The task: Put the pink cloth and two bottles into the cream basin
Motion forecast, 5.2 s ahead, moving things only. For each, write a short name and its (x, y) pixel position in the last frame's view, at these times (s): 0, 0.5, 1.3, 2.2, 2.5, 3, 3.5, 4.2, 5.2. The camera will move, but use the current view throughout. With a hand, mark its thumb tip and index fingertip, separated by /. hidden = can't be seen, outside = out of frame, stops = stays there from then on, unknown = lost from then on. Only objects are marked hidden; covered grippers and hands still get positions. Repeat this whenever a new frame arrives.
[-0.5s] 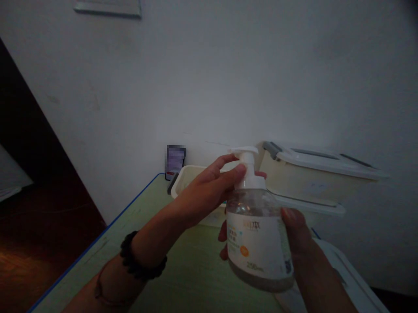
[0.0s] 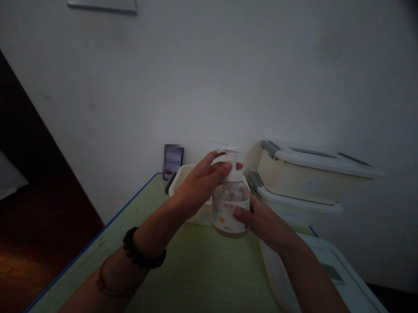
clear pump bottle: (231, 200) (232, 212) (247, 223) (243, 224) (244, 234) (244, 232) (240, 223) (241, 212) (248, 189)
left hand: (235, 164)/(234, 157) (244, 166)/(237, 155) (237, 159)/(242, 161) (245, 164)/(242, 161) (247, 167)/(239, 163) (248, 167)/(239, 164) (240, 167)/(240, 167) (227, 151)/(230, 152) unknown
right hand: (230, 209)/(221, 190) (250, 208)/(223, 201) (268, 206)/(219, 207) (263, 213)/(228, 209) (261, 208)/(241, 216) (261, 208)/(226, 213) (245, 200)/(224, 203) (257, 192)/(219, 196) (262, 177)/(215, 187)

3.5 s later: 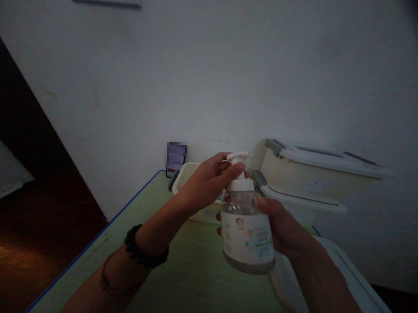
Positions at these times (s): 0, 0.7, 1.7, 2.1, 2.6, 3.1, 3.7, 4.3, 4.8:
clear pump bottle: (246, 222) (247, 210) (253, 187) (256, 188) (239, 196) (238, 189) (229, 194) (231, 194) (239, 200)
left hand: (245, 165)/(245, 165) (233, 149)/(236, 149) unknown
right hand: (252, 199)/(228, 201) (263, 190)/(224, 194) (268, 176)/(220, 185) (270, 175)/(226, 185) (240, 193)/(231, 190) (255, 201)/(230, 195) (253, 215)/(225, 209) (219, 239)/(226, 194) (244, 239)/(227, 207)

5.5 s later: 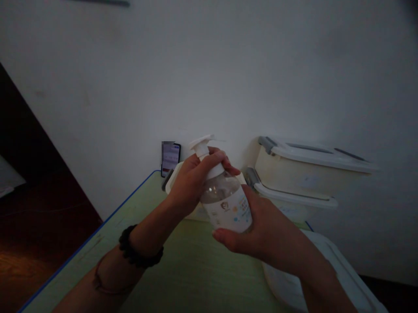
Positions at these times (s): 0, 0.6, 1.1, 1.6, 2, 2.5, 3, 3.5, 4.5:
clear pump bottle: (223, 195) (228, 203) (223, 203) (222, 199) (223, 208) (223, 209) (223, 207) (222, 202) (220, 213)
left hand: (225, 153)/(224, 163) (223, 150)/(222, 163) (226, 153)/(225, 168) (216, 144)/(220, 156) (221, 146)/(221, 149) (224, 148)/(222, 150) (221, 147)/(220, 149) (220, 146)/(222, 139) (226, 155)/(233, 145)
right hand: (214, 237)/(222, 198) (224, 243)/(214, 202) (213, 248)/(213, 204) (212, 246)/(218, 197) (223, 272)/(214, 193) (222, 271)/(215, 185) (217, 267)/(217, 189) (215, 261)/(227, 174) (219, 264)/(237, 175)

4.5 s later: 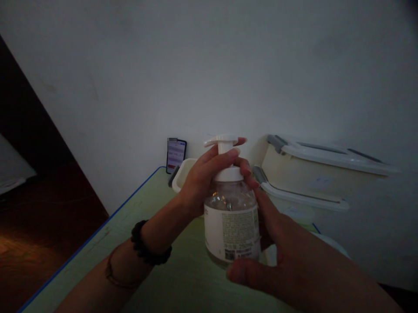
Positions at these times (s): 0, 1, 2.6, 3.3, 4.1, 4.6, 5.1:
clear pump bottle: (231, 213) (231, 213) (205, 158) (212, 161) (209, 158) (207, 159) (205, 159)
left hand: (238, 152)/(246, 142) (239, 158)/(243, 150) (200, 139)/(204, 139) unknown
right hand: (229, 265)/(248, 173) (227, 254)/(243, 174) (197, 166)/(206, 155) (206, 168)/(216, 157) (208, 172)/(213, 155) (209, 175)/(211, 155) (202, 166)/(210, 157)

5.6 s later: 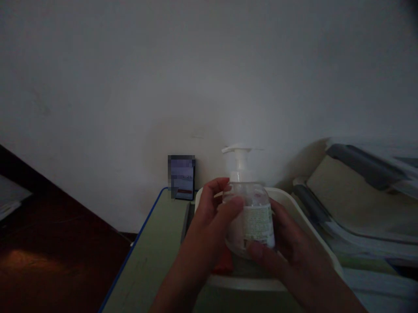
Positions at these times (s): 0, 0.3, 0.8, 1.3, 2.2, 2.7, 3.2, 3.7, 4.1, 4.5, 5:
clear pump bottle: (247, 211) (254, 214) (277, 219) outside (350, 268) outside outside hidden hidden hidden outside
cream basin with gray handles: (258, 252) (258, 252) (258, 252) (265, 263) outside stops
left hand: (238, 196)/(231, 185) (261, 219)/(247, 193) (273, 210)/(257, 182) outside/(274, 300) (333, 288)/(302, 263) unknown
right hand: (245, 239)/(248, 195) (250, 236)/(263, 190) (268, 248)/(282, 192) unknown

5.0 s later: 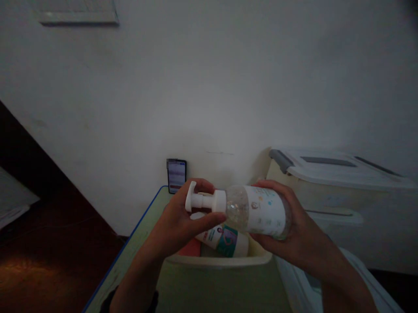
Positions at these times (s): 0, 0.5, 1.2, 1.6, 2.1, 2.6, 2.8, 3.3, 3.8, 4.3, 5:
clear pump bottle: (247, 209) (234, 208) (242, 204) (252, 198) (235, 200) (241, 193) (244, 191) (254, 188) (258, 185) (256, 199) (227, 218)
white bottle with teal label: (221, 238) (221, 238) (221, 238) (220, 238) (217, 236) (218, 222) (222, 222) (227, 220) (195, 190) (190, 210) (173, 191)
left hand: (225, 215)/(213, 194) (206, 185)/(205, 185) (221, 211)/(217, 187) (195, 237)/(207, 218) (194, 234)/(201, 214) (195, 219)/(201, 202) (199, 208)/(199, 196) (227, 228)/(223, 193) (173, 168)/(185, 167) (171, 169)/(200, 178) (186, 178)/(175, 169)
right hand: (254, 232)/(260, 186) (248, 218)/(244, 214) (237, 228)/(243, 195) (244, 211)/(242, 195) (228, 214)/(231, 199) (234, 205)/(234, 195) (239, 198)/(236, 194) (249, 190)/(242, 188) (250, 192)/(247, 188) (268, 195)/(239, 196) (219, 230)/(223, 209)

